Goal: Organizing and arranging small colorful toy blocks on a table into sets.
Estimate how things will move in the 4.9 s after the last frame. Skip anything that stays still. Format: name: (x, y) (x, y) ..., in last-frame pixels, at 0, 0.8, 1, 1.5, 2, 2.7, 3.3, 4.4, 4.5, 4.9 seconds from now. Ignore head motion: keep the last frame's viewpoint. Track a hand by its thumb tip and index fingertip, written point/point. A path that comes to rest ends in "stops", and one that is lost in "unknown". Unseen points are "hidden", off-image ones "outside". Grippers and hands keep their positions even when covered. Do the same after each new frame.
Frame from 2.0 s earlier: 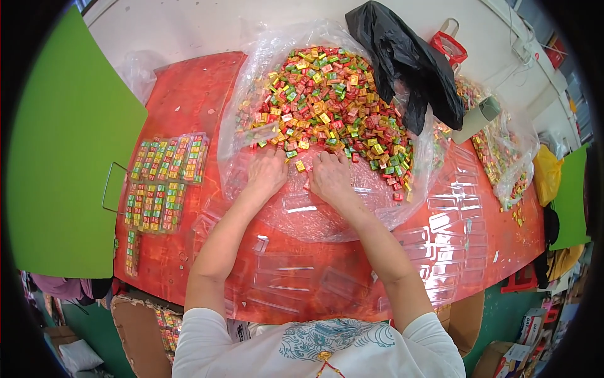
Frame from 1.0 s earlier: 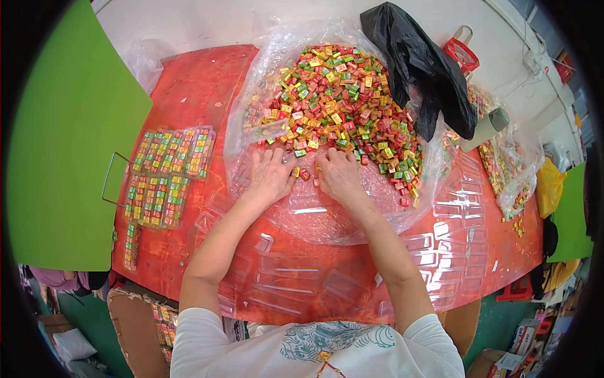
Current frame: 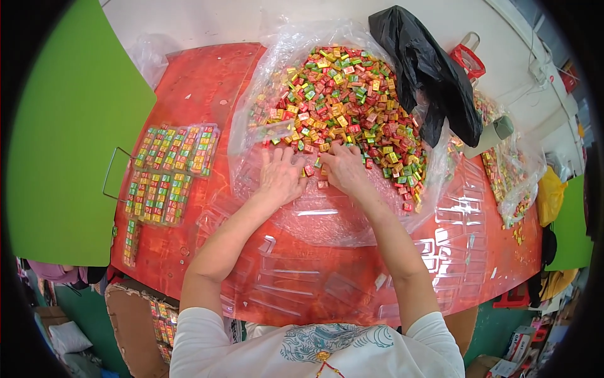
first row of colorful toy blocks: (308, 170) (312, 168) (313, 169) (313, 168) (322, 167) (326, 165) (327, 165) (315, 166) stops
left hand: (303, 178)/(299, 165) (302, 176)/(302, 159) (304, 175)/(304, 156) (300, 177)/(300, 156) (323, 174)/(321, 157) (324, 171)/(325, 159) (321, 171)/(326, 157) (302, 175)/(309, 154) (302, 173)/(310, 155) (301, 170)/(311, 158)
right hand: (326, 166)/(324, 162) (329, 171)/(326, 161) (326, 172)/(324, 162) (328, 182)/(330, 177) (335, 166)/(341, 165) (343, 168)/(344, 165) (336, 169)/(336, 158) (327, 173)/(327, 161) stops

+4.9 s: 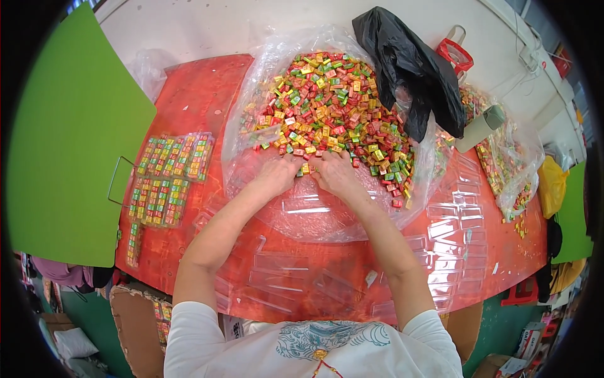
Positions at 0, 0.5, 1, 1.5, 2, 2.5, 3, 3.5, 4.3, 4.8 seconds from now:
first row of colorful toy blocks: (305, 169) (300, 171) (302, 170) (301, 172) (306, 178) (314, 204) (315, 205) (311, 203) (315, 193) (296, 199)
clear plastic tray: (307, 204) (307, 204) (307, 204) (307, 204) (307, 204) (307, 204) (312, 205) (309, 203) (314, 193) (293, 200)
left hand: (292, 172)/(300, 161) (271, 187)/(274, 163) (287, 179)/(298, 160) (293, 180)/(298, 161) (296, 184)/(300, 171) (301, 208)/(308, 190) (301, 211)/(306, 193) (285, 205)/(288, 195) (313, 205)/(316, 185) (271, 200)/(276, 186)
right hand: (315, 174)/(314, 165) (317, 176)/(314, 164) (317, 177)/(314, 164) (311, 177)/(309, 166) (316, 182)/(313, 169) (324, 191)/(326, 180) (333, 204)/(336, 195) (336, 209)/(337, 201) (336, 176)/(343, 169) (304, 190)/(310, 186)

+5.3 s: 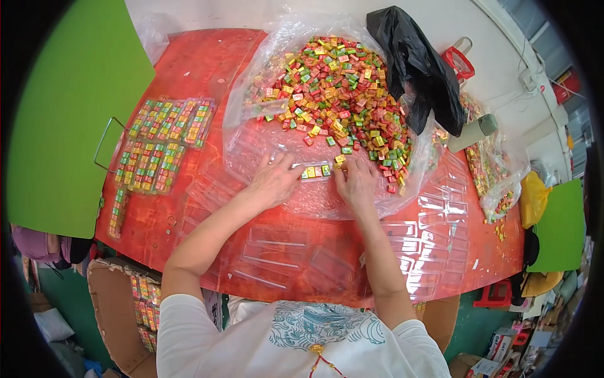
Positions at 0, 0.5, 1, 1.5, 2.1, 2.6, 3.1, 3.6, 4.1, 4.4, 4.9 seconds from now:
first row of colorful toy blocks: (311, 172) (313, 172) (314, 171) (314, 170) (316, 168) (316, 168) (314, 167) (302, 167) (308, 166) (319, 157) (295, 156)
clear plastic tray: (310, 171) (321, 170) (316, 168) (314, 168) (315, 166) (314, 166) (314, 167) (302, 167) (308, 166) (319, 157) (295, 156)
clear plastic tray: hidden hidden hidden hidden hidden hidden hidden hidden (350, 182) (352, 187) (360, 191)
left hand: (295, 182)/(301, 168) (314, 183)/(323, 170) (311, 179)/(316, 168) (311, 176)/(318, 158) (309, 176)/(317, 165) (310, 176)/(314, 165) (310, 177)/(319, 161) (289, 141)/(293, 126) (295, 175)/(300, 160) (304, 168)/(309, 151) (324, 165)/(331, 149)
right hand: (339, 168)/(344, 167) (339, 172)/(346, 169) (326, 170)/(334, 165) (324, 168)/(331, 162) (328, 168)/(333, 164) (323, 167)/(330, 164) (351, 169)/(356, 164) (353, 172)/(356, 161) (365, 167)/(367, 161) (355, 186)/(357, 179) (339, 168)/(346, 162)

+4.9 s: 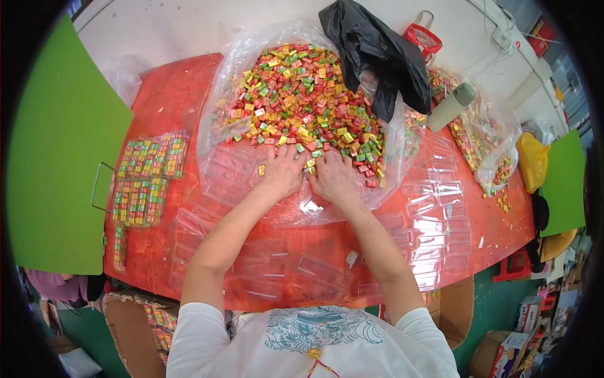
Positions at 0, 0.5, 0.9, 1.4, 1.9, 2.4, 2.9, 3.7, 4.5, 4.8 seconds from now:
first row of colorful toy blocks: (268, 169) (274, 166) (280, 163) stops
clear plastic tray: (268, 169) (274, 166) (280, 163) stops
second row of colorful toy blocks: hidden hidden hidden hidden (321, 163) (324, 165) (325, 164) (329, 165) (338, 163) (339, 163)
left hand: (300, 172)/(304, 155) (311, 165)/(312, 150) (312, 165)/(312, 147) (309, 164)/(312, 146) (315, 173)/(314, 154) (316, 170)/(320, 157) (316, 170)/(322, 157) (326, 172)/(326, 153) (335, 169)/(336, 152) (336, 169)/(337, 154)
right hand: (314, 172)/(320, 165) (324, 158)/(326, 153) (327, 159)/(329, 154) (332, 159)/(335, 156) (333, 168)/(336, 163) (336, 169)/(342, 163) (341, 173)/(348, 168) (337, 164)/(341, 162) (349, 167)/(347, 163) (355, 152)/(356, 149)

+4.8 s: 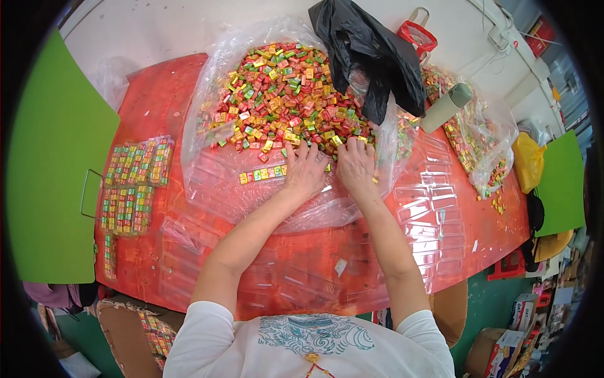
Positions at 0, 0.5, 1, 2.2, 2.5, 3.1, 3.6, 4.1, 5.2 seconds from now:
second row of colorful toy blocks: (327, 167) (322, 167) (313, 168) (327, 165) (324, 166) (309, 170) (309, 169) (302, 170) (304, 172)
left hand: (324, 174)/(325, 158) (315, 174)/(318, 153) (295, 182)/(299, 157) (303, 175)/(306, 164) (303, 175)/(307, 164) (288, 180)/(297, 156) (290, 177)/(301, 158) (279, 174)/(289, 161) (284, 177)/(288, 163)
right hand: (343, 156)/(344, 153) (337, 164)/(340, 166) (334, 168)/(336, 164) (345, 168)/(347, 165) (340, 170)/(343, 171) (329, 171)/(328, 159) (321, 171)/(323, 164) (319, 173)/(319, 163) (323, 173)/(324, 168)

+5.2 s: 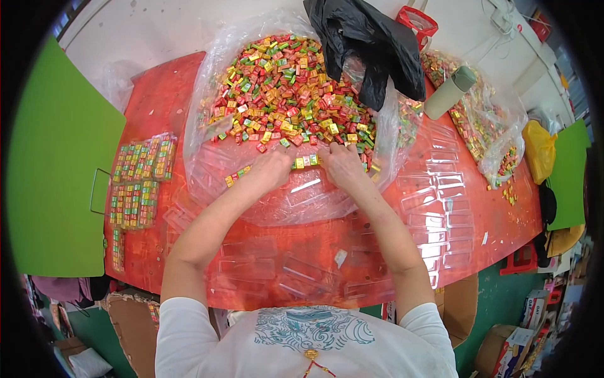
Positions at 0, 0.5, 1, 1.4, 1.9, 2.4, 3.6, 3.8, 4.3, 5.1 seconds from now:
second row of colorful toy blocks: (306, 162) (318, 187) (319, 193) (314, 199) (322, 192) (322, 192) (329, 187) (328, 188) (324, 188) hidden
clear plastic tray: (307, 192) (307, 192) (317, 202) (313, 206) (316, 204) (316, 205) (317, 198) (316, 198) (310, 201) hidden
left hand: (285, 167)/(290, 154) (298, 199)/(300, 185) (302, 206)/(305, 189) (297, 210)/(304, 198) (305, 208)/(303, 199) (302, 210)/(302, 203) (331, 209)/(332, 179) (328, 209)/(329, 181) (326, 209)/(326, 185) (320, 193)/(328, 175)
right hand: (325, 162)/(326, 157) (336, 184)/(335, 176) (338, 185)/(335, 175) (330, 196)/(329, 189) (324, 215)/(321, 207) (327, 213)/(324, 205) (343, 181)/(346, 175) (340, 182)/(342, 176) (335, 186)/(336, 183) (328, 199)/(333, 186)

